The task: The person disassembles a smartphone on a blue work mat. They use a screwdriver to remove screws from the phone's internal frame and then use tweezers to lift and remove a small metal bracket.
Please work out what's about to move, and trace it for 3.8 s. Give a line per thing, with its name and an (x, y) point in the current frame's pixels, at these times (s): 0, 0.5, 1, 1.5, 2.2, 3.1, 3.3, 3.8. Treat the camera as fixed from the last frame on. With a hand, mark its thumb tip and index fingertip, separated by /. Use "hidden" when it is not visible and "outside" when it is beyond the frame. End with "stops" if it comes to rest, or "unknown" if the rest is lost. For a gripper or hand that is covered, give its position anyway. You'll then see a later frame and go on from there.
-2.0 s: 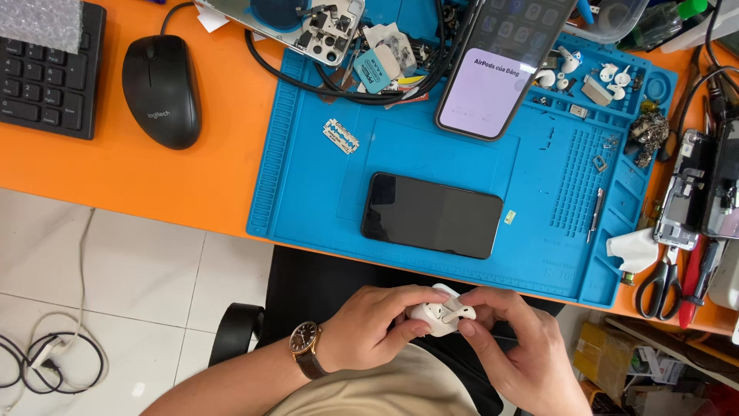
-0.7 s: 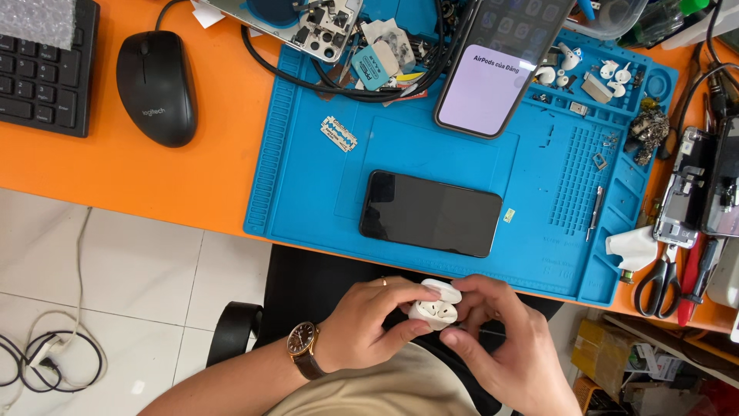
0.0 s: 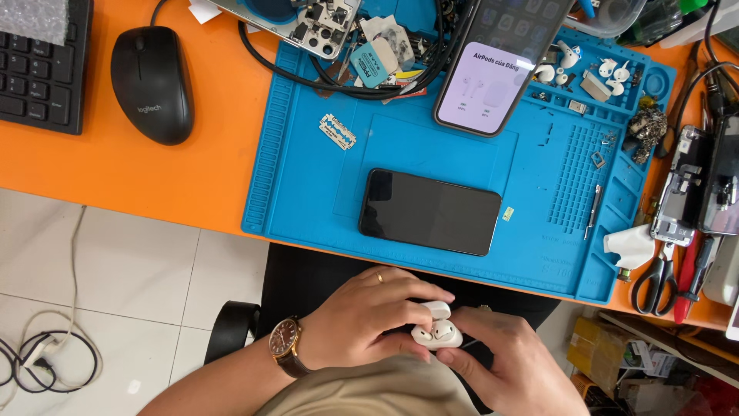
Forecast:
white AirPods charging case: (436, 330) (445, 343) (445, 342) (445, 341) (443, 334) (440, 326) stops
white earbud: (423, 335) (417, 338) (416, 335) (419, 329) (418, 318) (413, 314) (413, 319) (425, 327)
left hand: (427, 357)/(431, 325) (420, 357)/(423, 330) (421, 353)/(422, 324) (422, 343)/(429, 316) (418, 332)/(421, 306) (415, 329)/(414, 301) (415, 332)/(414, 306) (422, 353)/(433, 288)
right hand: (434, 348)/(439, 344) (442, 359)/(445, 360) (441, 360)/(448, 360) (442, 358)/(446, 358) (440, 351)/(446, 349) (437, 344)/(437, 335) (433, 346)/(434, 341) (437, 344)/(430, 323)

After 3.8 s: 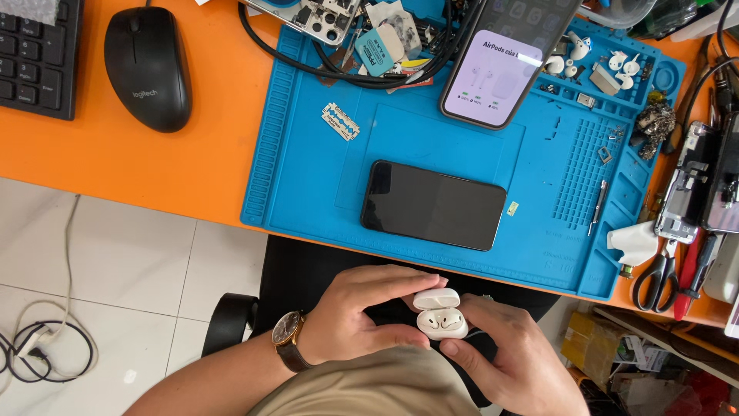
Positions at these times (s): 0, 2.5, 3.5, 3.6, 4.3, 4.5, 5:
left hand: (427, 348)/(439, 282) (398, 301)/(422, 300) (517, 110)/(469, 59) (521, 119)/(467, 58) (423, 251)/(442, 187) (423, 257)/(460, 193) (426, 245)/(427, 210)
right hand: (441, 338)/(433, 317) outside/(730, 244) (553, 79)/(576, 30) (552, 75)/(573, 32) (572, 298)/(562, 280) (473, 333)/(462, 320) (475, 319)/(461, 302)

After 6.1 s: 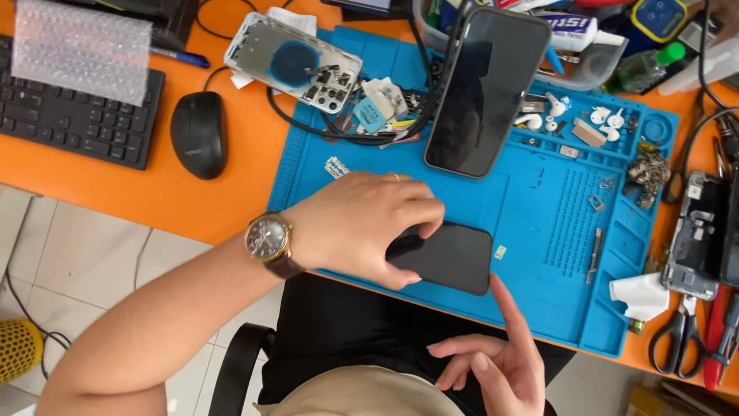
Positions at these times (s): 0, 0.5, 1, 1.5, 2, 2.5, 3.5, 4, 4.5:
black smartphone with loose screen: (436, 253) (419, 249) (437, 248) (429, 253) (423, 247) stops
left hand: (413, 281)/(417, 238) (438, 240)/(452, 201) (433, 268)/(449, 213) (397, 311)/(426, 234) (380, 272)/(400, 229) (388, 262)/(397, 232) (281, 327)/(303, 310) unknown
right hand: (476, 347)/(498, 280) (446, 355)/(513, 288) (495, 282)/(488, 264) outside outside outside (520, 291)/(544, 266) (543, 279)/(545, 260) (512, 253)/(512, 250)

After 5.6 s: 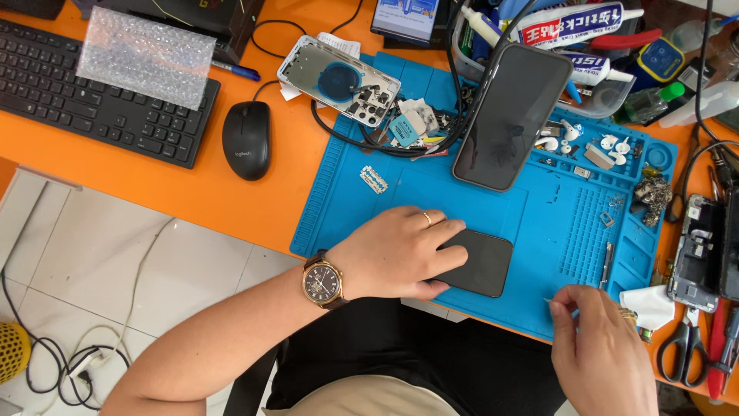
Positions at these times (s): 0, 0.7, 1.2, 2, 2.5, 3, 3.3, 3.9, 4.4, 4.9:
black smartphone with loose screen: (457, 259) (453, 259) (450, 262) (452, 262) (446, 264) (448, 262) (442, 261) (440, 255) stops
left hand: (443, 290)/(449, 256) (418, 283)/(448, 240) (420, 290)/(423, 256) (428, 290)/(417, 257) (447, 250)/(440, 225) (450, 229)/(449, 235) (449, 245)/(455, 235) (451, 232)/(457, 238) stops
right hand: (558, 306)/(560, 309) (578, 302)/(574, 300) (485, 306)/(501, 260) (484, 306)/(478, 234) (507, 262)/(491, 228) (499, 272)/(505, 283) (513, 259)/(518, 259) (462, 274)/(464, 267) (450, 287)/(449, 268) (439, 287)/(443, 264)

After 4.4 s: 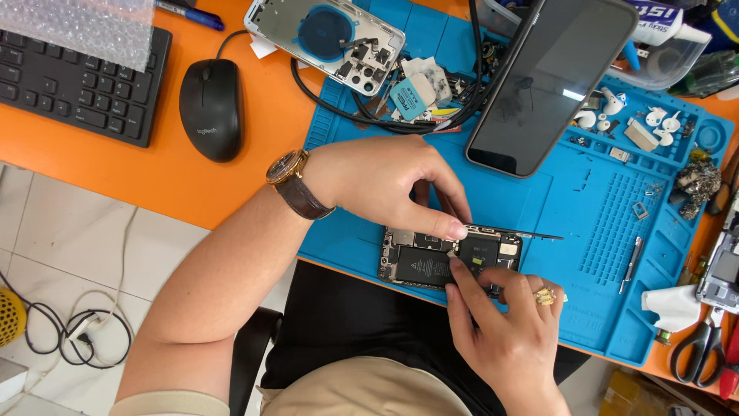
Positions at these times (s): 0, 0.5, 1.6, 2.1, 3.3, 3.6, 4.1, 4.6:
left hand: (461, 233)/(469, 232) (461, 229)/(466, 231) (455, 221)/(459, 220) (466, 222)/(465, 223) stops
right hand: (455, 282)/(455, 262) (443, 283)/(448, 258) (533, 317)/(533, 316) (499, 287)/(483, 273) (461, 265)/(464, 268) (465, 279)/(471, 285) (507, 271)/(507, 267) (472, 261)/(470, 271)

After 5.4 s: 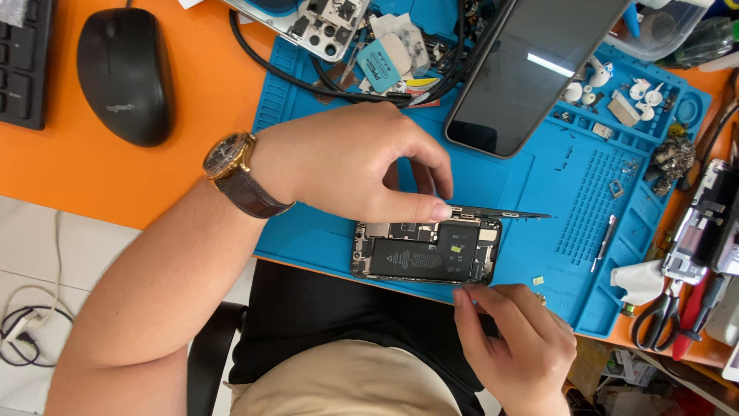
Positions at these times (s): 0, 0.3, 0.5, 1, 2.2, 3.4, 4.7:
black smartphone with loose screen: (426, 247) (439, 244) (425, 246) (422, 243) (403, 241) (449, 243) (443, 246)
small silver metal bracket: (460, 288) (524, 292) (532, 295) (553, 303) (553, 303) hidden hidden
dark precision screwdriver: (702, 309) (702, 309) (702, 309) (702, 309) outside (533, 295) (561, 259)
left hand: (443, 214)/(443, 209) (451, 210)/(454, 201) (418, 207)/(438, 193) (405, 200)/(424, 189) (387, 194)/(408, 182) (446, 209)/(458, 197) (442, 213)/(455, 197)
right hand: (464, 286)/(467, 293) (529, 293)/(522, 292) (510, 300)/(508, 295) outside outside (529, 292)/(529, 278) (567, 263)/(545, 246)

